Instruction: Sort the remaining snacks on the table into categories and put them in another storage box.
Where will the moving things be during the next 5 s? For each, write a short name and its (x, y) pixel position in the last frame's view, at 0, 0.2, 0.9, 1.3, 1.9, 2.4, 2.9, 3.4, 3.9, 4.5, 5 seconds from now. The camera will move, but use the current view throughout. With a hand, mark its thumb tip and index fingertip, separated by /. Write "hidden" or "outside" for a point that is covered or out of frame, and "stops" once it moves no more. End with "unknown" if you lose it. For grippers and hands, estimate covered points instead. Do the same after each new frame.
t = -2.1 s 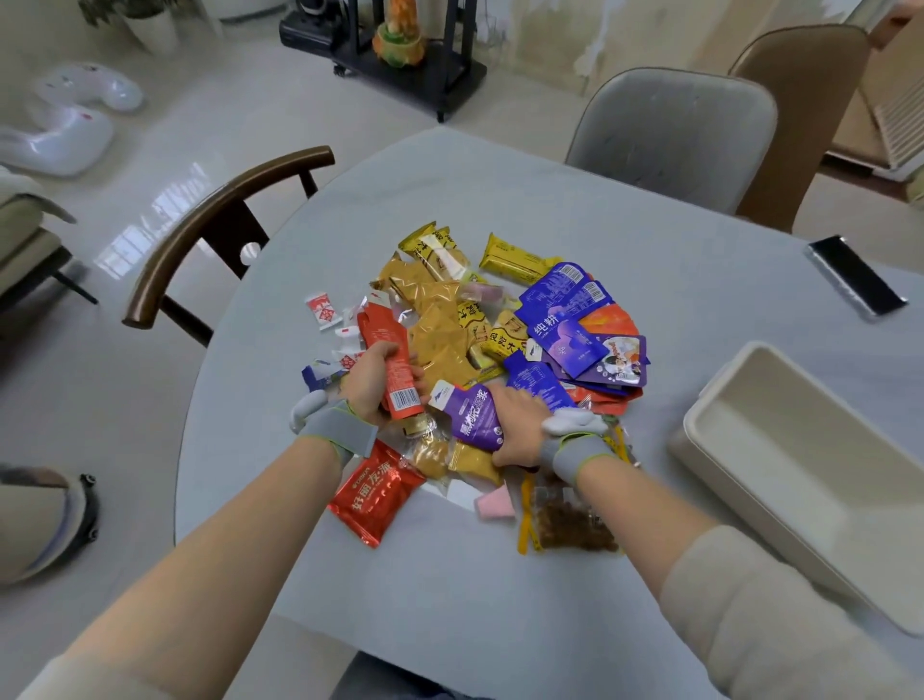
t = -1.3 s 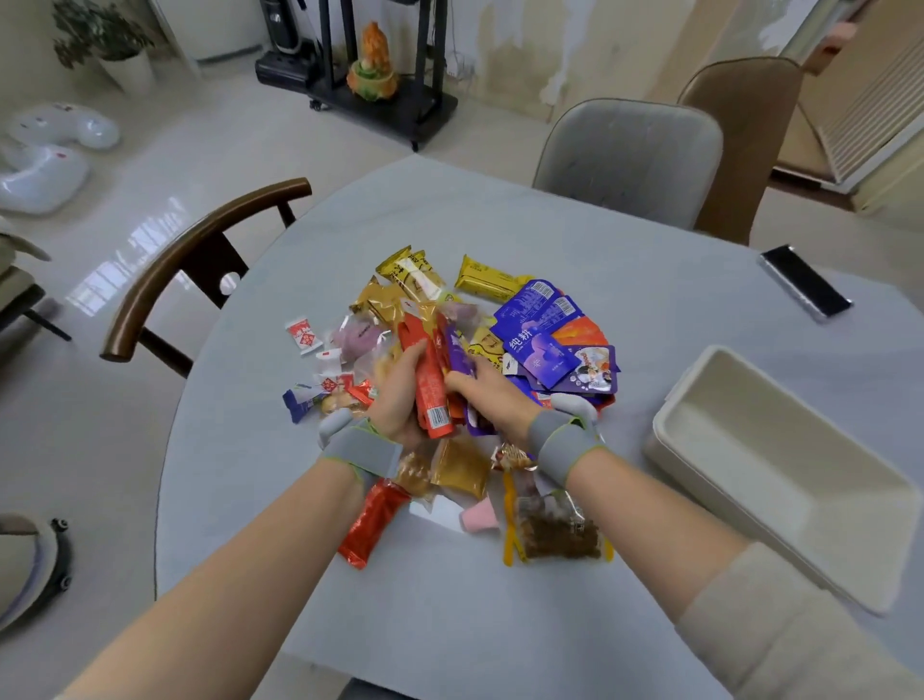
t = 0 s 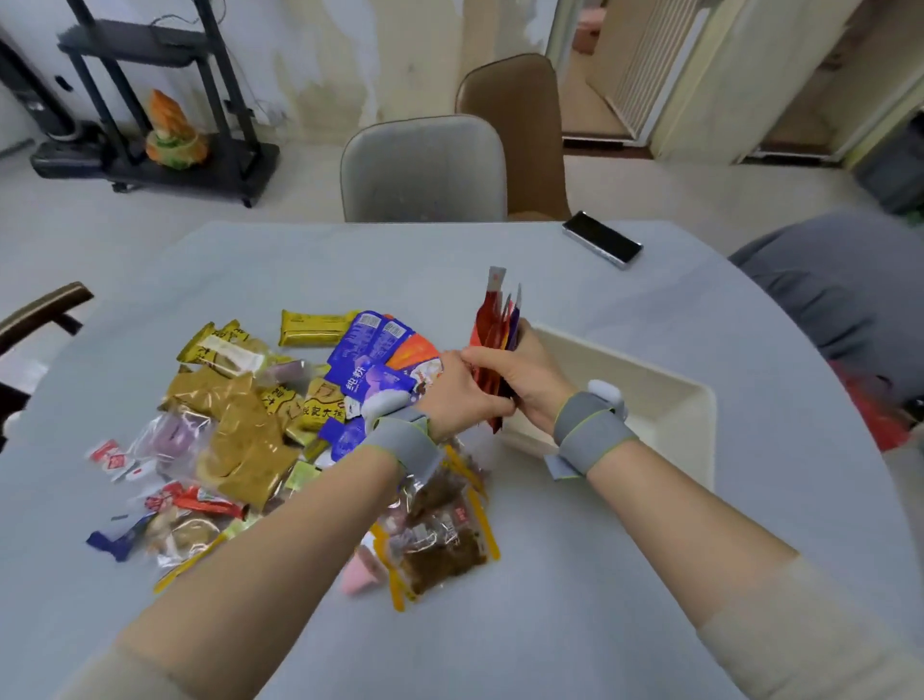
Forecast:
red-orange snack pouches: (492, 335) (559, 338) (563, 405) (546, 415) (540, 410) (532, 413) (532, 417) (528, 417) (519, 413) stops
purple snack pouch with white tab: (513, 329) (582, 336) (573, 401) (541, 431) (532, 436) (529, 434) (527, 432) (526, 432) (528, 433) hidden hidden
left hand: (515, 407)/(480, 372) (545, 404)/(521, 364) (562, 426)/(554, 380) (521, 420)/(537, 379) (520, 379)/(524, 372) (520, 388)/(534, 378) (524, 388)/(518, 393) (513, 396)/(525, 387) (391, 345)/(392, 330) (336, 361)/(331, 345) (372, 333)/(344, 323)
right hand: (458, 360)/(478, 336) (524, 347)/(554, 334) (557, 435)/(567, 402) (538, 452)/(544, 426) (566, 409)/(550, 418) (557, 439)/(552, 427) (556, 391)/(535, 410) (543, 383)/(532, 406) (492, 317)/(495, 335) (370, 395)/(388, 366) (421, 360)/(415, 330)

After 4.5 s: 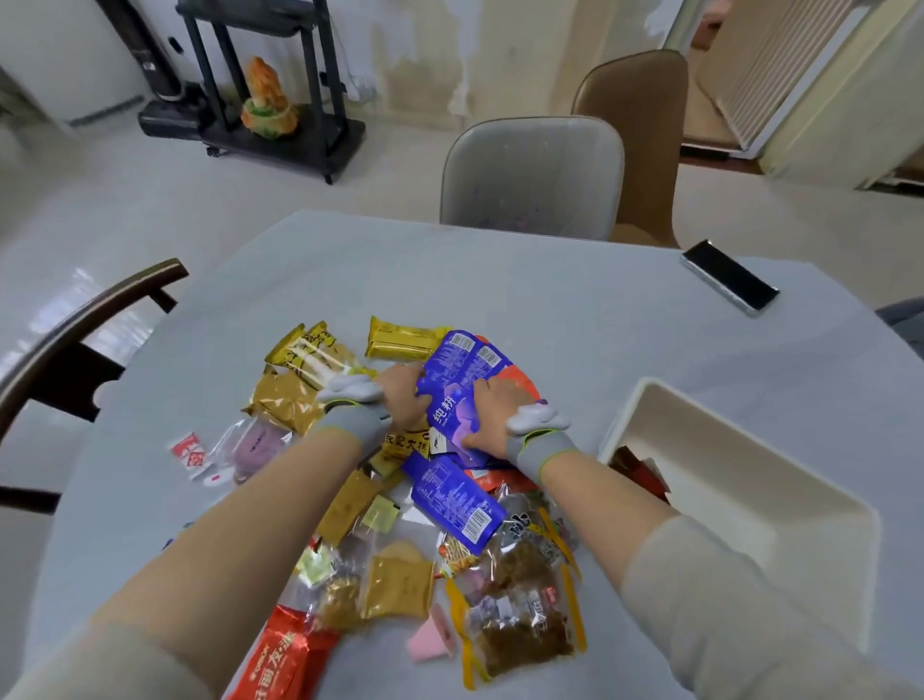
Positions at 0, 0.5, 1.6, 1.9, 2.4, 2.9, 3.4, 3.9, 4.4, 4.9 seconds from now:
bunch of blue and purple pouches: (459, 382) (467, 368) (451, 336) (445, 361) (491, 390) (579, 379) (566, 337) (598, 362) (752, 344) (736, 433)
left hand: (429, 391)/(424, 369) (468, 360)/(436, 342) (441, 346)/(439, 342) (417, 355)/(404, 358) (464, 372)/(498, 398) (596, 364)/(565, 360) (555, 328)/(595, 335) (558, 347)/(622, 366) (648, 342)/(664, 348) (678, 465)/(681, 417)
right hand: (460, 433)/(480, 401) (523, 405)/(519, 368) (495, 466)/(485, 410) (499, 403)/(518, 366) (492, 458)/(517, 376) (529, 418)/(518, 379) (515, 396)/(557, 321) (545, 370)/(582, 311) (679, 362)/(687, 363) (696, 465)/(707, 457)

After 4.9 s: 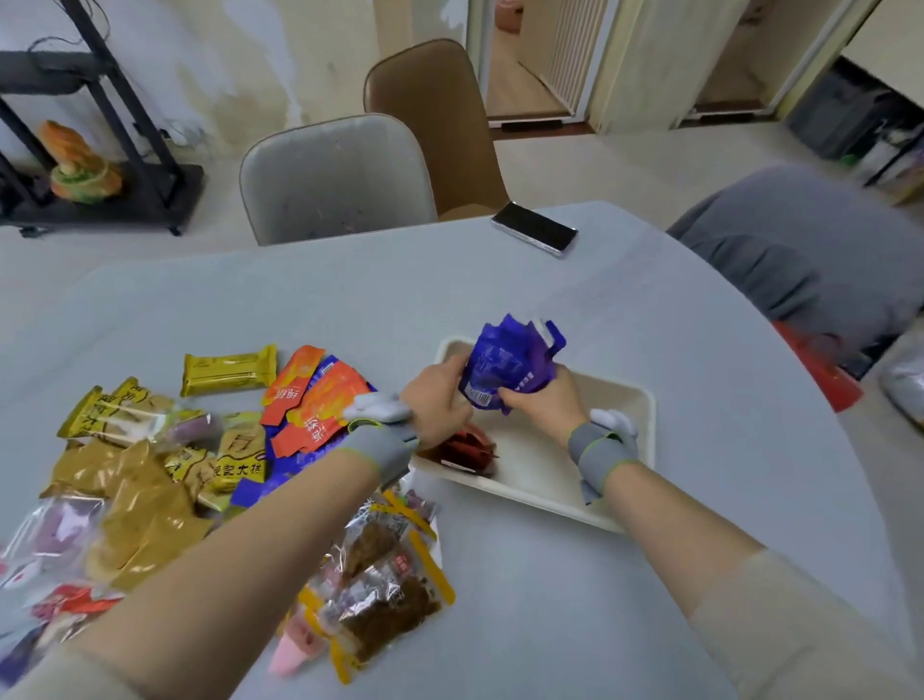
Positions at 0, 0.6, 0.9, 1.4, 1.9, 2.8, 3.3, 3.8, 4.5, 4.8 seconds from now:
red-orange snack pouches: (466, 452) (466, 452) (466, 452) (466, 452) (466, 452) (457, 430) (452, 445) stops
bunch of blue and purple pouches: (510, 361) (485, 381) (487, 391) (469, 390) (461, 392) (470, 382) (463, 399) (442, 377) stops
left hand: (469, 404)/(475, 361) (484, 399)/(479, 345) (477, 389)/(474, 367) (454, 404)/(465, 364) (449, 398)/(474, 332) (465, 356)/(460, 358) (457, 376)/(453, 377) (441, 342)/(425, 342) (250, 485)/(252, 462) (295, 526)/(283, 460)
right hand: (500, 399)/(509, 390) (487, 412)/(492, 407) (479, 416)/(491, 415) (490, 426)/(482, 422) (486, 393)/(470, 390) (486, 435)/(482, 447) (505, 410)/(496, 391) (507, 341)/(492, 338) (329, 410)/(320, 395) (337, 436)/(310, 397)

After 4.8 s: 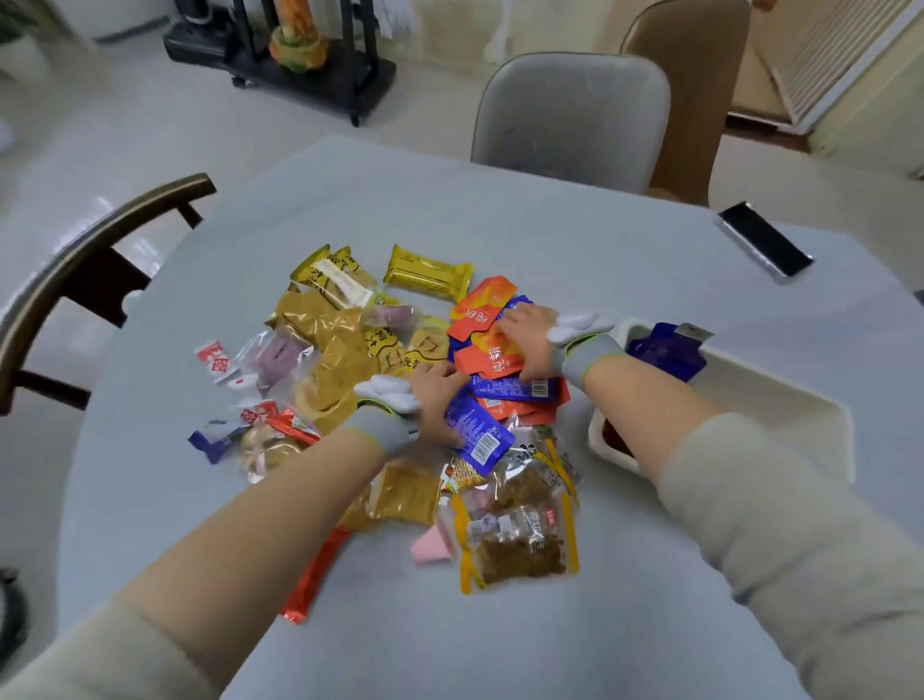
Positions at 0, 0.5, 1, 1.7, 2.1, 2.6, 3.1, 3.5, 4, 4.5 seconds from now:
bunch of orange pouches: (492, 349) (493, 354) (503, 358) (546, 227) (528, 227) (516, 238) (506, 254) (566, 259) (765, 300) (875, 382)
blue bottle-shaped pouch: hidden hidden hidden (472, 273) (476, 276) (441, 256) (438, 220) (501, 239) (682, 267) (824, 347)
bunch of blue pouches: (475, 429) (469, 425) (443, 390) (511, 331) stops
left hand: (466, 441)/(464, 376) (475, 399)/(449, 435) (456, 406)/(448, 411) (475, 297)/(453, 298) (471, 310)/(447, 290) (471, 276)/(465, 278) (470, 223)/(470, 228) (545, 223)/(548, 259) (744, 256)/(730, 294) outside/(825, 332)
right hand: (518, 375)/(502, 328) (510, 371)/(503, 329) (520, 379)/(512, 339) (549, 262)/(561, 250) (533, 266)/(542, 250) (505, 288)/(517, 253) (504, 291)/(514, 256) (526, 278)/(526, 272) (667, 329)/(688, 288) (750, 405)/(762, 365)

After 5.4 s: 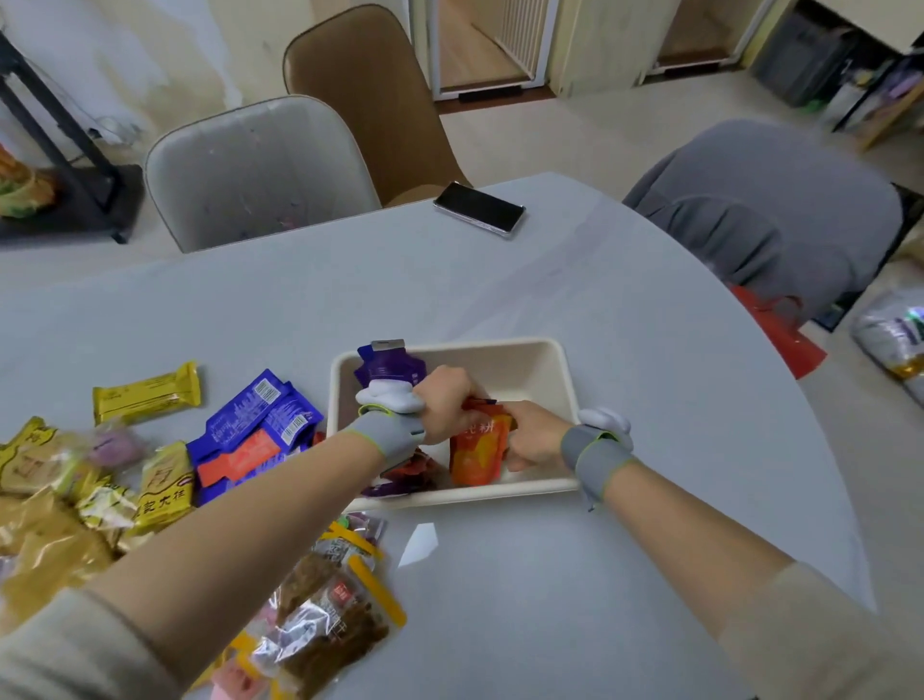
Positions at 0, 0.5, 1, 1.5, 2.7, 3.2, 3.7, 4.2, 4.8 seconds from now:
bunch of orange pouches: (479, 443) (463, 458) (471, 466) (455, 463) (452, 458) hidden hidden hidden hidden
blue bottle-shaped pouch: hidden hidden (471, 444) (472, 437) (446, 427) hidden hidden hidden hidden
bunch of blue pouches: (248, 413) (248, 413) (248, 413) (248, 413) (248, 413) (248, 413) (250, 411) (252, 398) (187, 366)
left hand: (483, 415)/(486, 417) (453, 424)/(457, 433) (440, 436)/(463, 424) (443, 438)/(449, 430) (274, 374)/(280, 372) (185, 456)/(177, 421) (240, 443)/(216, 413) (245, 441)/(231, 421) (150, 373)/(160, 365)
right hand: (509, 442)/(487, 440) (453, 422)/(454, 437) (451, 423)/(460, 445) (445, 419)/(448, 432) (415, 296)/(428, 320) (263, 418)/(272, 394) (273, 449)/(296, 395) (286, 370)/(267, 346) (163, 386)/(174, 386)

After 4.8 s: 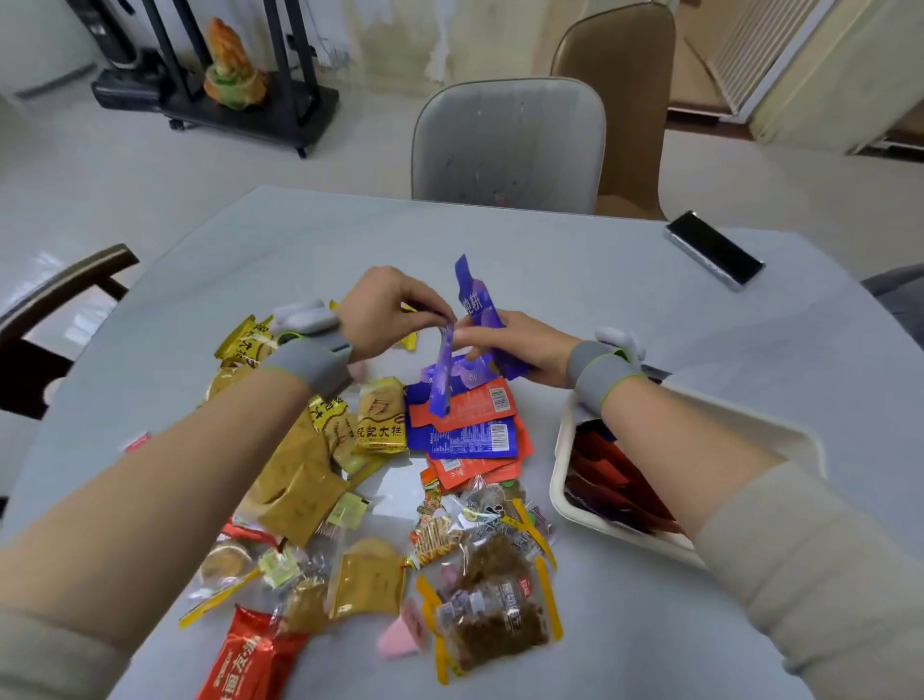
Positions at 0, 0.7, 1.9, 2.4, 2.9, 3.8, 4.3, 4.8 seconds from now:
bunch of blue pouches: (474, 325) (449, 355) (460, 391) (455, 394) (469, 389) (466, 375) (528, 462) (621, 614)
left hand: (443, 320)/(452, 315) (441, 403)/(422, 372) (420, 407)/(417, 412) (432, 379)/(430, 377) (457, 458)/(452, 404) (424, 407)/(425, 400) (497, 427)/(506, 427) (684, 697)/(620, 598)
right hand: (450, 336)/(453, 338) (465, 377)/(465, 347) (454, 436)/(475, 379) (460, 424)/(475, 378) (476, 422)/(498, 375) (479, 416)/(494, 361) (481, 516)/(509, 442) (574, 651)/(612, 581)

